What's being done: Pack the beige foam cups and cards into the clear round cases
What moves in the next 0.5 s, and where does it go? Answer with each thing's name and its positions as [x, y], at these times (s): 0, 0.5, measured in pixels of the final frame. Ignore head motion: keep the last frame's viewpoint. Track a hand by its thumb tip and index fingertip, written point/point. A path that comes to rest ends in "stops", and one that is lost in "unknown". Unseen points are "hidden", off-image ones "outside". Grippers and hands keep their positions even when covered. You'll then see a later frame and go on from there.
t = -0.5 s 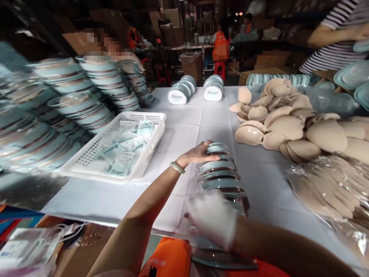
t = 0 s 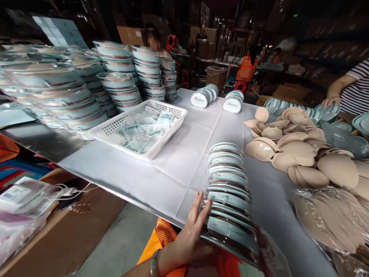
left hand: [212, 266]/[206, 203] [214, 256]/[205, 216]

